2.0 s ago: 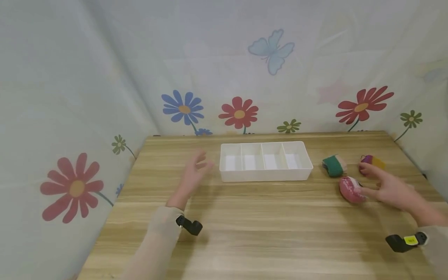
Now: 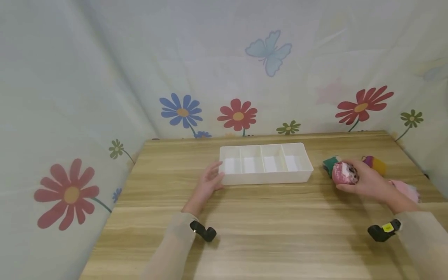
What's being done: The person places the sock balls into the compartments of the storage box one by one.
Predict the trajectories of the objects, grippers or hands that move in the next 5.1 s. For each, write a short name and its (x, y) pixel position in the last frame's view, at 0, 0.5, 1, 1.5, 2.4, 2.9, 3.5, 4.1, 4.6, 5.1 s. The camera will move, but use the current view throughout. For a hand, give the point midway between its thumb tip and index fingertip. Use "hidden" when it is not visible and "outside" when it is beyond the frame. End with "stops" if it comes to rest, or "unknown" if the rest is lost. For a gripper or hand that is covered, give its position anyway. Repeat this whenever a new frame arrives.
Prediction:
dark pink and white patterned sock ball: (345, 174) (334, 158) (315, 151) (301, 149) (293, 157) (293, 159) stops
right hand: (331, 172) (320, 158) (304, 151) (291, 148) (283, 157) (282, 156) (300, 149) (314, 151) (320, 162) (321, 166)

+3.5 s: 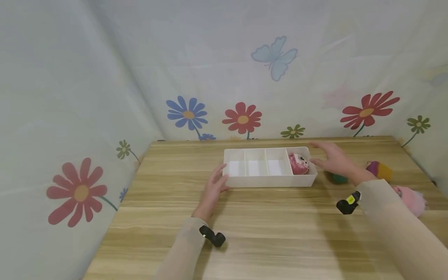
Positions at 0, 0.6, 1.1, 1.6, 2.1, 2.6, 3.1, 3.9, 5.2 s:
green and beige sock ball: (338, 176) (338, 176) (338, 176) (336, 172) (333, 171) (334, 167) (333, 157) (316, 152) (281, 160)
right hand: (304, 152) (318, 154) (325, 165) (325, 170) (323, 172) (325, 167) (323, 157) (308, 152) (273, 160)

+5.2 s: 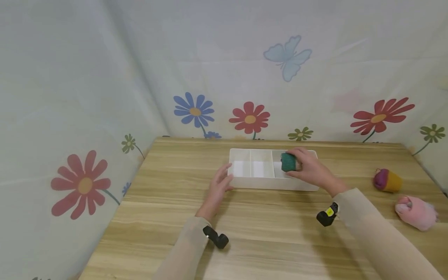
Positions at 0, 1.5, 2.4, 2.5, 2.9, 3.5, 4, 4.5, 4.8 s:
green and beige sock ball: (290, 163) (282, 165) (282, 169) stops
right hand: (280, 162) (272, 164) (276, 163) (277, 162) (285, 160) (303, 159) (317, 161) (331, 166) (343, 170)

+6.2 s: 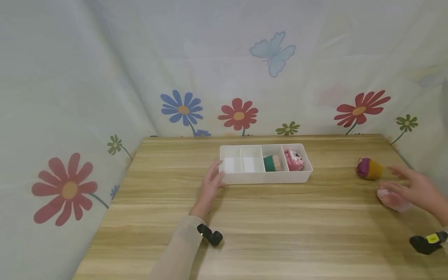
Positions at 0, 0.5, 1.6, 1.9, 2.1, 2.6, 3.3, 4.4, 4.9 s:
light pink sock ball: (394, 198) (394, 198) (390, 193) (388, 192) (386, 192) (383, 188) (370, 177) (346, 158) (332, 153)
right hand: (375, 175) (384, 184) (378, 193) (375, 191) (372, 191) (368, 187) (355, 175) (336, 159) (324, 154)

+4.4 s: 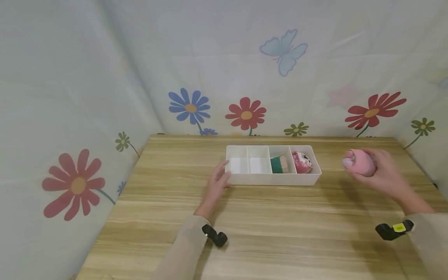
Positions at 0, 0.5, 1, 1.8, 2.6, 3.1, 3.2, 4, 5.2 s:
light pink sock ball: (359, 163) (345, 156) (329, 152) (310, 152) (285, 150) (276, 150) (274, 150) (262, 154) (258, 161)
right hand: (347, 162) (333, 157) (319, 152) (300, 152) (277, 151) (267, 151) (266, 151) (254, 155) (250, 158)

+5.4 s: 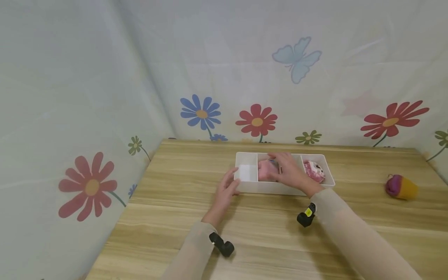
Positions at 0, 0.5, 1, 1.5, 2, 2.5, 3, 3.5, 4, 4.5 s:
right hand: (262, 163) (270, 159) (281, 156) (300, 155) (315, 155) (329, 155) (347, 157) (370, 159) (385, 162) (393, 169)

